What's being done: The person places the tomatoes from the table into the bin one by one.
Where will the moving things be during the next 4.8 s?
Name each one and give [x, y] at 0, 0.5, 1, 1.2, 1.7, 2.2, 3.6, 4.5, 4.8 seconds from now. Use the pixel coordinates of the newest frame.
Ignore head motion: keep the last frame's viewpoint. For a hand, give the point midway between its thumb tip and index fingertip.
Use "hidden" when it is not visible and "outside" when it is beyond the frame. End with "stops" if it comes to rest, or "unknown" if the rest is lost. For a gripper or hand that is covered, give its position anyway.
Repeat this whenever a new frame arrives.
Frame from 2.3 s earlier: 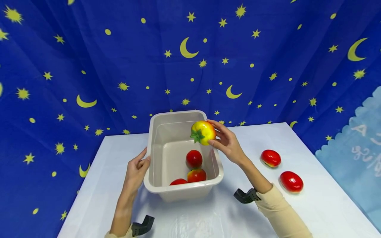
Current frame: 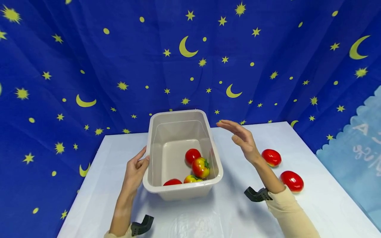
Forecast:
right hand: [225, 128] [236, 130] [247, 130] [251, 131] [265, 135] [271, 138] [269, 150] stops

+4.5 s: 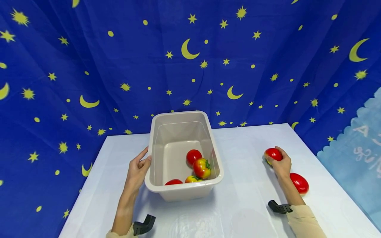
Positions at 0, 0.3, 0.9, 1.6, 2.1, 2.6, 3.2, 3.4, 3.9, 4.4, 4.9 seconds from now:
red and yellow tomato: [273, 156] [272, 156] [269, 155] [257, 143] [251, 138] [246, 133] [239, 130] [236, 130] [229, 132] [220, 134] [213, 136]
right hand: [271, 152] [271, 151] [267, 150] [255, 139] [249, 134] [243, 130] [236, 127] [233, 127] [227, 130] [218, 131] [210, 134]

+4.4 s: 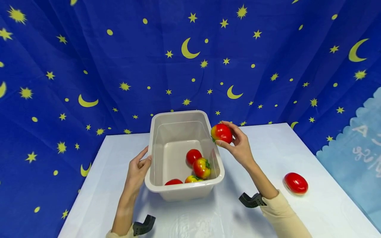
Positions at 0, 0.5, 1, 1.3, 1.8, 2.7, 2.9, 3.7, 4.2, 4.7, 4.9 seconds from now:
red and yellow tomato: [221, 134] [214, 137] [210, 139] [209, 141] [203, 150] [178, 142] stops
right hand: [219, 131] [211, 134] [206, 137] [205, 139] [208, 139] [217, 136] [223, 134] [243, 133] [259, 136] [269, 141] [276, 143]

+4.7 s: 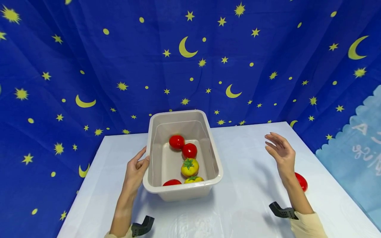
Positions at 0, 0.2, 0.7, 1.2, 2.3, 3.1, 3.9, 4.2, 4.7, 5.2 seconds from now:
red and yellow tomato: [301, 182] [301, 182] [301, 182] [301, 182] [301, 182] [295, 180] [289, 178] stops
right hand: [268, 141] [275, 142] [286, 146] [299, 149] [307, 161] [299, 167] [287, 171] stops

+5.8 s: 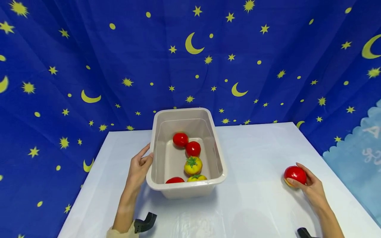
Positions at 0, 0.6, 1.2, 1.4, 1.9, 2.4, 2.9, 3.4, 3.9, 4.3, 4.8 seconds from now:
red and yellow tomato: [295, 177] [276, 162] [258, 150] [251, 144] [242, 137] [231, 126] [211, 127] [205, 127] [202, 128] [202, 129] [200, 161]
right hand: [292, 170] [273, 156] [255, 145] [248, 140] [238, 133] [229, 123] [209, 125] [204, 125] [200, 125] [201, 125] [205, 121]

